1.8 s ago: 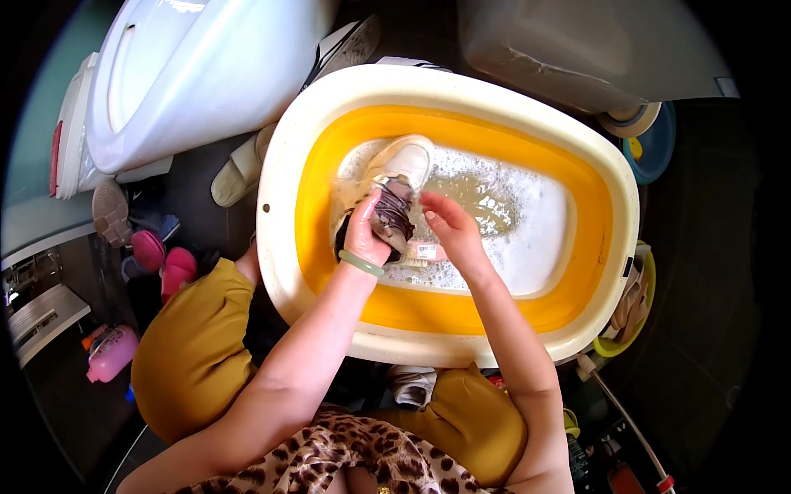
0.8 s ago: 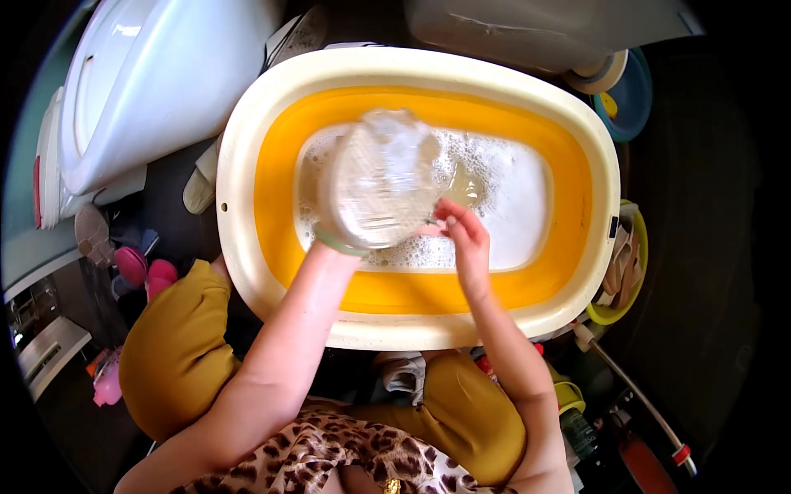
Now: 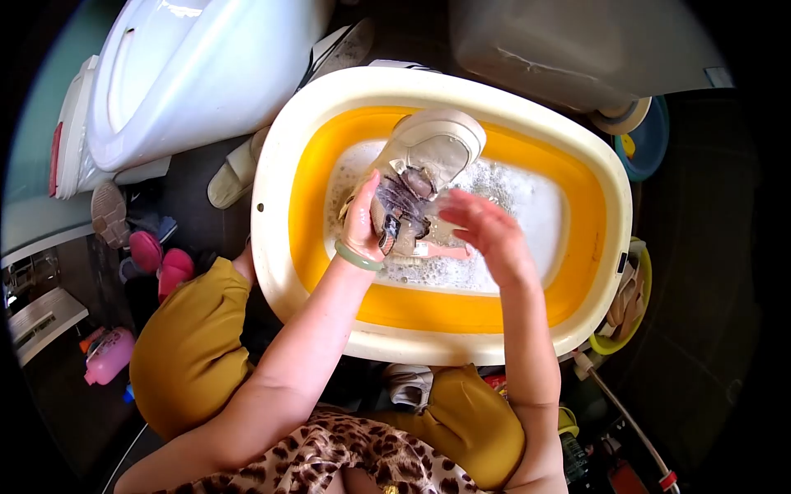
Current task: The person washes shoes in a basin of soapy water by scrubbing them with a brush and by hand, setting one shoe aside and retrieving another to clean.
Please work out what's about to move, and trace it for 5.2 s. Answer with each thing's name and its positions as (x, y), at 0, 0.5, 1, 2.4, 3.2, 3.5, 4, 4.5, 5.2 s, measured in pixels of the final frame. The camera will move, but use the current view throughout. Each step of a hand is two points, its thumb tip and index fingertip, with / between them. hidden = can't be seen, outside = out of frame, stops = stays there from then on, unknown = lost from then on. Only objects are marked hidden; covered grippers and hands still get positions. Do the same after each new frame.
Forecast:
beige sneaker with dark laces: (414, 175) (394, 162) (392, 239) (381, 287) (404, 279) (392, 303) (374, 380) (360, 415) (410, 252)
left hand: (364, 150)/(397, 145) (343, 143)/(376, 139) (387, 162)/(427, 159) (370, 153)/(426, 140) (381, 155)/(433, 153) (399, 183)/(450, 180) (388, 186)/(441, 181) (389, 208)/(436, 201) (378, 185)/(414, 178)
right hand: (462, 187)/(444, 175) (451, 175)/(437, 176) (471, 259)/(464, 229) (424, 216)/(479, 163) (505, 200)/(488, 172) (536, 218)/(488, 187) (544, 252)/(491, 209) (524, 302)/(478, 253) (426, 246)/(438, 233)

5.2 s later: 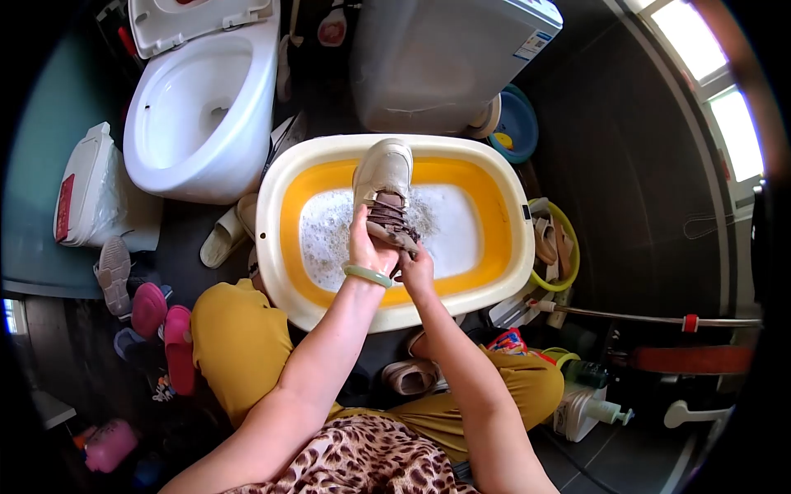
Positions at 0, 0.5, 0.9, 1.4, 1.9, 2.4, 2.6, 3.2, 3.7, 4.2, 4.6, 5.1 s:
beige sneaker with dark laces: (384, 198) (389, 218) (415, 211) (571, 219) (564, 225) (560, 249) stops
beige sneaker with dark laces: (115, 277) (115, 277) (115, 277) (115, 277) (115, 277) (115, 277) (115, 277) (115, 277) (116, 258) (135, 253) (138, 259) (201, 222)
left hand: (350, 188)/(369, 179) (392, 230)/(392, 220) (393, 210)/(401, 208) (392, 207)/(399, 201) (384, 214)/(392, 211) (390, 240)/(391, 240) (391, 189)/(396, 187) (105, 248)/(105, 238) (110, 274)/(91, 251) (102, 250)/(87, 247) (112, 271)/(112, 275) (125, 219)/(134, 209)
right hand: (388, 230)/(392, 222) (394, 243)/(389, 232) (410, 227)/(408, 217) (583, 224)/(582, 219) (556, 227)/(561, 209) (433, 241)/(425, 228) (423, 229)/(413, 218) (414, 248)/(407, 237) (412, 252)/(409, 243) (411, 250)/(405, 241) (414, 266)/(409, 257) (435, 243)/(426, 236)

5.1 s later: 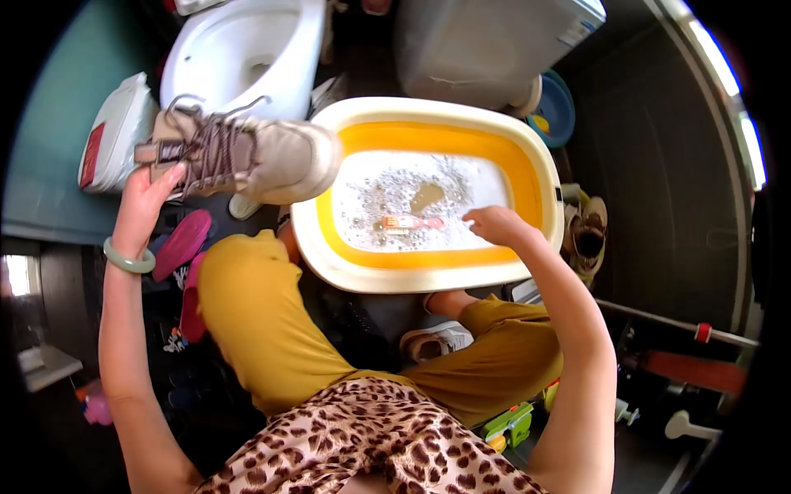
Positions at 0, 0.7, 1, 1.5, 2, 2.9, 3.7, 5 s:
beige sneaker with dark laces: (241, 156) (389, 183) (395, 186) (394, 185) (401, 214) (400, 180) (401, 147) (401, 182)
pink scrubbing brush: (409, 224) (402, 227) (459, 218) (470, 168) (458, 178) stops
left hand: (166, 145)/(176, 139) (376, 168)/(364, 170) (394, 170)/(388, 167) (394, 175)/(387, 175) (412, 250)/(405, 237) (393, 189)/(401, 153) (387, 163)/(406, 124) (405, 172)/(396, 144)
right hand: (464, 208)/(456, 201) (409, 212)/(407, 211) (470, 203)/(469, 205) (455, 176)/(466, 165) (417, 181)/(416, 186) (456, 183)/(449, 181) (472, 182)/(463, 177) (478, 187)/(470, 180)

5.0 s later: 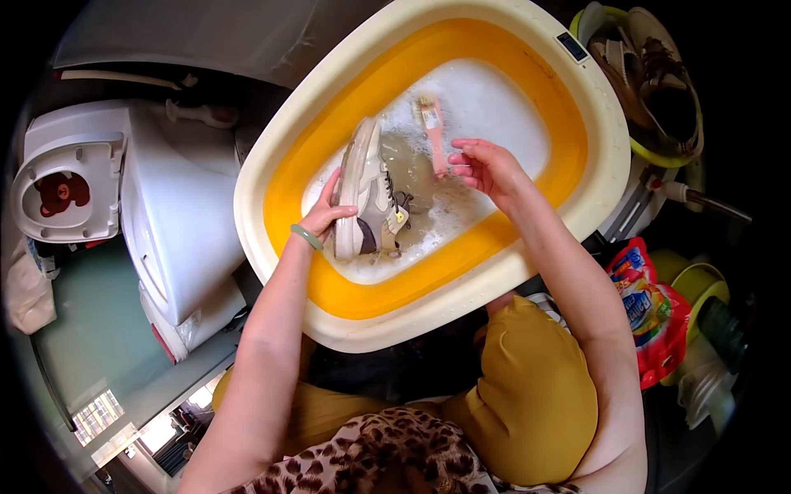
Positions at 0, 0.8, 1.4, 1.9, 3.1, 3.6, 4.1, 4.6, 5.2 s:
beige sneaker with dark laces: (366, 191) (350, 187) (360, 196) (356, 185) (359, 185) (382, 206) (376, 204) (377, 206) (374, 212)
left hand: (349, 192)/(335, 151) (335, 194)/(308, 154) (365, 224)/(335, 183) (327, 180)/(314, 160) (338, 184)/(315, 145) (363, 199)/(346, 176) (345, 193)/(339, 182) (340, 198)/(340, 186) (354, 236)/(358, 229)
right hand: (458, 130)/(445, 126) (454, 134)/(442, 132) (456, 133)/(443, 129) (451, 137)/(440, 134) (408, 155)/(401, 151) (436, 129)/(434, 124) (430, 144)/(442, 114) (417, 189)/(408, 159) (393, 202)/(386, 180)

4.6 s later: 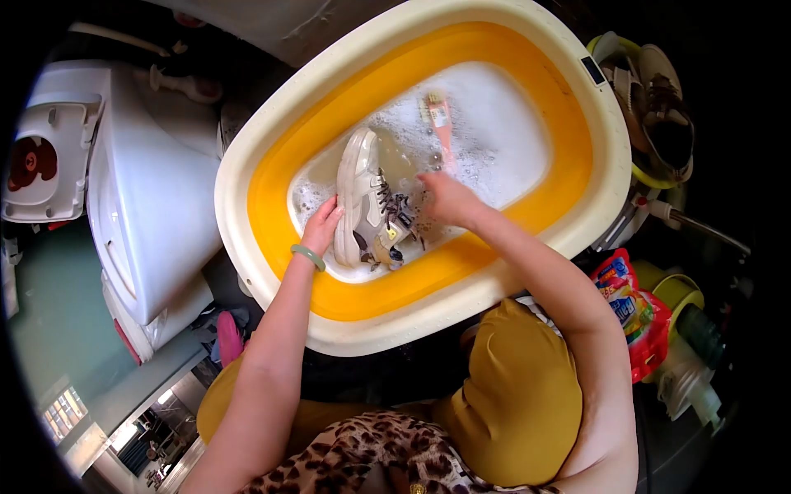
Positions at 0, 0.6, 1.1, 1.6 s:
left hand: (332, 191)/(330, 178) (356, 232)/(358, 225) (384, 238)/(379, 215) (345, 230)/(350, 217)
right hand: (419, 186)/(410, 155) (402, 198)/(393, 174) (504, 160)/(493, 139) (659, 331)/(659, 328)

